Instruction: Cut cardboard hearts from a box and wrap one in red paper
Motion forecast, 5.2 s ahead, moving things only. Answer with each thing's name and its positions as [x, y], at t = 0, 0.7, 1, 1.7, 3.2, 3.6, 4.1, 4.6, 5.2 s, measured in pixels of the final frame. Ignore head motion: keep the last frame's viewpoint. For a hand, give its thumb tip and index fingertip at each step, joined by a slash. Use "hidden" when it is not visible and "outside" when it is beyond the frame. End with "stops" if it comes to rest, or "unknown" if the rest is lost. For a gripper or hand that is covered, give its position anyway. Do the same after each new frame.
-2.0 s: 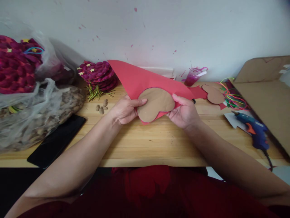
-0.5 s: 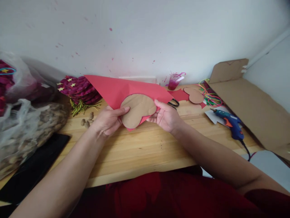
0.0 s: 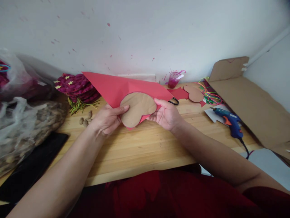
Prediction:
red paper sheet with cardboard heart: [132, 96] [132, 95] [132, 92] [137, 88] [139, 87] [139, 87] [139, 85] [139, 86] [135, 92]
left hand: [131, 106]/[129, 94] [128, 100]/[128, 93] [107, 85]/[130, 91] [133, 112]/[134, 97] [131, 104]/[134, 106] [133, 109]/[133, 104] [133, 110]/[133, 102] [130, 101]/[116, 81] [133, 106]/[130, 89]
right hand: [153, 99]/[148, 100] [146, 104]/[146, 104] [148, 101]/[149, 101] [153, 96]/[154, 97] [154, 97]/[155, 98] [154, 97]/[155, 97] [154, 96]/[155, 98] [153, 96]/[155, 99] [148, 101]/[149, 102]

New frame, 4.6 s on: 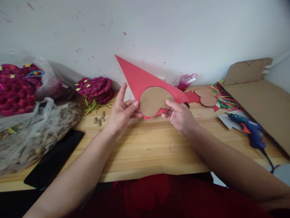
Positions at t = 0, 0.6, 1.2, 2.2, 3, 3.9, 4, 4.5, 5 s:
red paper sheet with cardboard heart: [150, 90] [146, 95] [146, 95] [146, 96] [148, 94] stops
left hand: [142, 104]/[129, 85] [144, 108]/[141, 92] [144, 108]/[141, 94] [144, 109]/[142, 95] [124, 96]/[135, 97] [131, 99]/[137, 100] [124, 97]/[138, 100] [132, 102]/[136, 99] [121, 97]/[138, 100]
right hand: [164, 100]/[165, 103] [159, 104]/[159, 106] [158, 104]/[159, 105] [158, 104]/[158, 105] [161, 102]/[161, 104] stops

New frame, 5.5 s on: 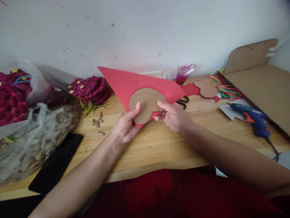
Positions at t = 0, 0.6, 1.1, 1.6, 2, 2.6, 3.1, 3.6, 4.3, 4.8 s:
left hand: [141, 102]/[145, 98] [142, 105]/[144, 98] [144, 105]/[146, 101] [145, 106]/[147, 102] [146, 106]/[148, 101] [147, 107]/[147, 101] [147, 107]/[145, 98] [144, 106]/[144, 104] [147, 108]/[146, 107] [147, 108]/[146, 107]
right hand: [156, 101]/[155, 103] [156, 99]/[155, 103] [150, 106]/[149, 113] [149, 107]/[149, 113] [149, 108]/[148, 111] [149, 108]/[148, 111] [149, 108]/[147, 112] [141, 126]/[144, 121] [141, 123]/[143, 122] [142, 123]/[144, 122]

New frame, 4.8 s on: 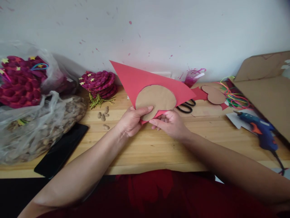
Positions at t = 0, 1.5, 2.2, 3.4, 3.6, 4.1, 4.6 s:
red paper sheet with cardboard heart: [151, 88] [147, 93] [147, 93] [147, 93] [147, 93] [150, 92] [153, 90]
left hand: [155, 107]/[154, 106] [140, 93]/[147, 97] [146, 96]/[147, 97] [146, 97]/[146, 96] [146, 97]/[146, 96] [127, 86]/[149, 88] [143, 101]/[146, 97]
right hand: [148, 121]/[150, 120] [148, 123]/[151, 125] [147, 123]/[150, 126] [148, 121]/[150, 122] [156, 111]/[153, 111] [157, 108]/[157, 109] [160, 106]/[159, 107]

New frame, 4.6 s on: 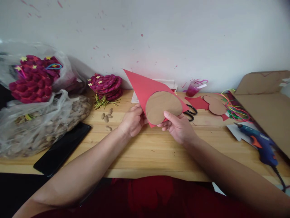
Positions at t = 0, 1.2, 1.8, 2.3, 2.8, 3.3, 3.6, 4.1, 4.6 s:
red paper sheet with cardboard heart: [158, 97] [164, 98] [156, 94] [153, 92] [152, 91] [152, 92] stops
left hand: [147, 106]/[151, 103] [156, 106]/[165, 107] [145, 107]/[151, 102] [141, 106]/[144, 99] [144, 105]/[144, 97] [144, 105]/[144, 98] [144, 106]/[146, 99] [145, 106]/[147, 98] [148, 106]/[149, 98]
right hand: [164, 112]/[163, 113] [163, 114]/[159, 116] [173, 107]/[168, 110] [177, 107]/[172, 105] [172, 108]/[186, 97] [172, 109]/[178, 95] [170, 109]/[175, 99] stops

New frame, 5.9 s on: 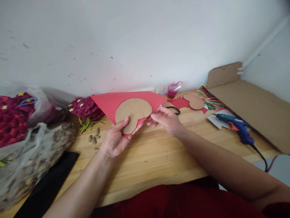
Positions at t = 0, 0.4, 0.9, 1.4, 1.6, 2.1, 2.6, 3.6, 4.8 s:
red paper sheet with cardboard heart: [129, 105] [130, 106] [129, 106] [131, 106] [131, 106] [131, 106] [130, 106] [140, 107] [131, 116]
left hand: [129, 120]/[130, 113] [129, 120]/[130, 112] [130, 121]/[129, 111] [131, 121]/[133, 112] [132, 120]/[136, 113] [134, 120]/[135, 112] [132, 120]/[136, 114] [137, 122]/[137, 114] [93, 107]/[106, 99]
right hand: [150, 115]/[151, 116] [150, 117]/[151, 118] [150, 117]/[151, 118] [152, 114]/[152, 116] [156, 107]/[156, 114] [154, 109]/[157, 112] [154, 110]/[161, 108] [177, 91]/[161, 93] [149, 119]/[148, 117]

